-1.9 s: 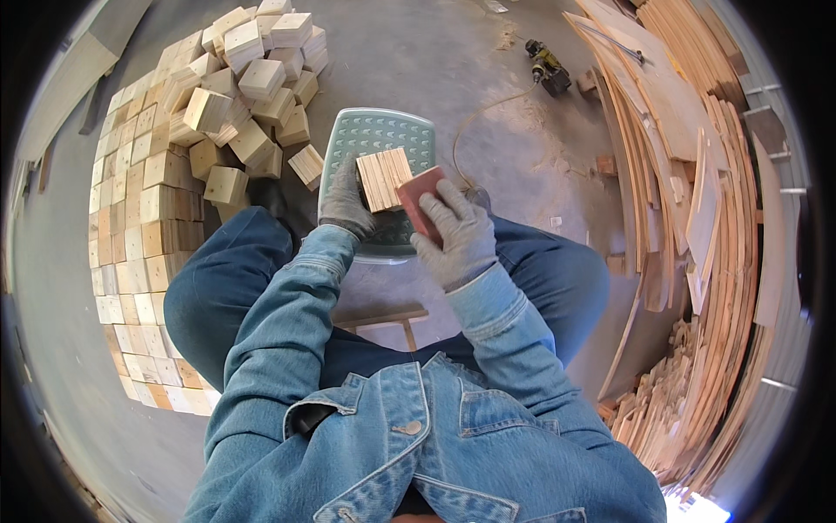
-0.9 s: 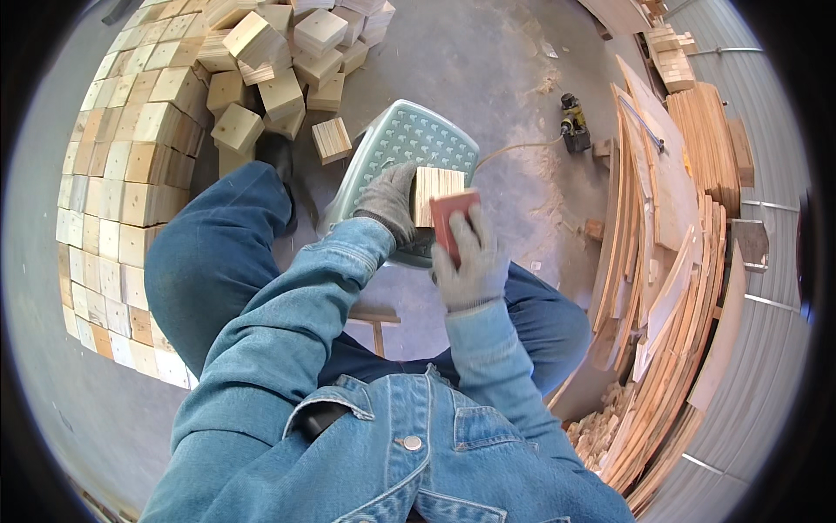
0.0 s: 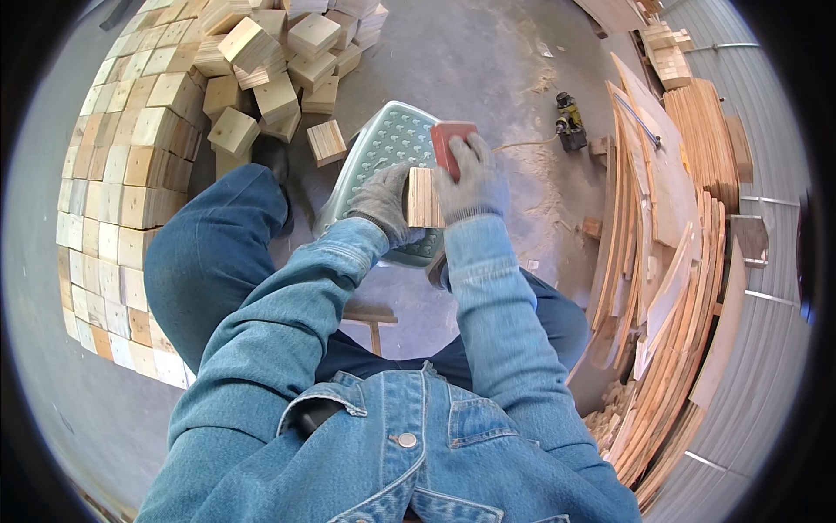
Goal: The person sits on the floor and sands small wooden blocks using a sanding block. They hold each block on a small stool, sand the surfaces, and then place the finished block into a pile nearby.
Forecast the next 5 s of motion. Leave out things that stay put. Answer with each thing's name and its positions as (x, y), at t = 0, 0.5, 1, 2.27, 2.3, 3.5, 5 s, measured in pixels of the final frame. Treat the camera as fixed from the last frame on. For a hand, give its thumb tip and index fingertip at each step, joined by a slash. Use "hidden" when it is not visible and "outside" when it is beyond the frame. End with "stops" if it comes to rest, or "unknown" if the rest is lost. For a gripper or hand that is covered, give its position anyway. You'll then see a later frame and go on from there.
red sanding block: (453, 148) (441, 244) (435, 184) (441, 144) (439, 138) (447, 247) (456, 245)
right hand: (441, 171)/(456, 141) (425, 276)/(439, 240) (419, 212)/(433, 177) (426, 179)/(437, 147) (427, 165)/(439, 135) (432, 278)/(446, 242) (440, 277)/(455, 242)

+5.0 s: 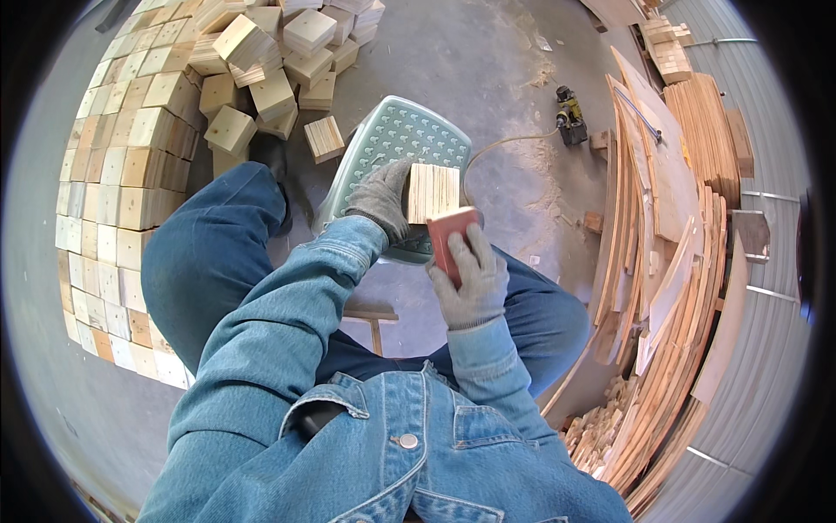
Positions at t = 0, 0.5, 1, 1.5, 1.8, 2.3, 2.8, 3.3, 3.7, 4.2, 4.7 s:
small layered wooden block: (434, 192) (429, 181) (427, 210) (419, 210) (423, 206) (425, 212) (431, 211) (421, 210) (424, 200) (425, 213) (418, 209)
red sanding block: (455, 241) (458, 222) (447, 247) (443, 160) (439, 247) (449, 162) (444, 260) (451, 202) (428, 223) (481, 215) (458, 211)
left hand: (419, 216)/(409, 160) (423, 211)/(401, 150) (425, 206)/(421, 176) (418, 239)/(407, 178) (417, 225)/(407, 178) (422, 232)/(413, 181) (424, 236)/(412, 179) (421, 242)/(409, 178) (421, 235)/(410, 179) (426, 252)/(408, 179) (410, 238)/(386, 185)
right hand: (439, 273)/(454, 238) (458, 253)/(461, 221) (439, 284)/(450, 248) (431, 190)/(445, 157) (426, 282)/(440, 244) (438, 193)/(453, 160) (431, 292)/(443, 257) (437, 230)/(453, 193) (420, 257)/(430, 221) (472, 230)/(492, 204) (450, 232)/(466, 204)

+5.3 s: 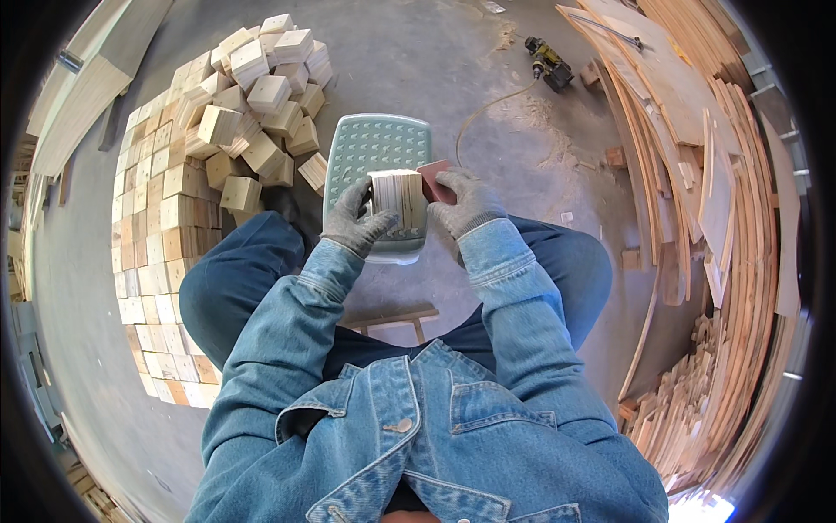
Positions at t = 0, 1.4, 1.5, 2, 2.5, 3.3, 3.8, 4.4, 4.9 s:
small layered wooden block: (397, 200) (389, 182) (390, 182) (393, 180) (407, 180) (404, 181) (398, 185) stops
red sanding block: (438, 183) (435, 186) (436, 181) (417, 196) (436, 222) (446, 230) (439, 228) (441, 237) (439, 219)
left hand: (394, 217)/(374, 181) (384, 223)/(361, 182) (389, 222)/(364, 182) (402, 213)/(363, 159) (410, 210)/(377, 159) (411, 211)/(373, 165) (406, 216)/(371, 166) (406, 216)/(374, 167) (403, 213)/(376, 172)
right hand: (431, 207)/(441, 176) (429, 212)/(441, 179) (429, 208)/(442, 176) (415, 230)/(420, 191) (434, 258)/(433, 222) (443, 262)/(442, 228) (434, 263)/(437, 227) (435, 269)/(438, 233) (429, 253)/(438, 214)

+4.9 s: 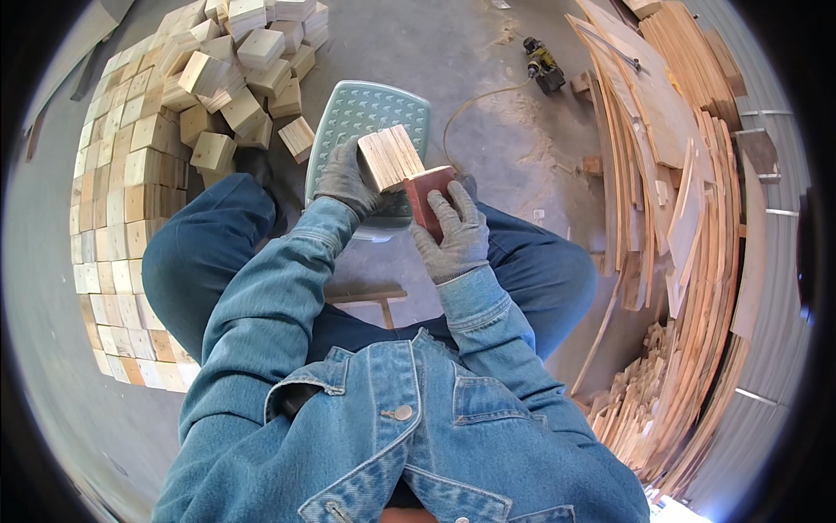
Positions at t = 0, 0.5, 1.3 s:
red sanding block: (432, 200) (430, 181) (426, 198)
right hand: (417, 233)/(433, 194) (414, 214)/(432, 175) (415, 229)/(425, 195)

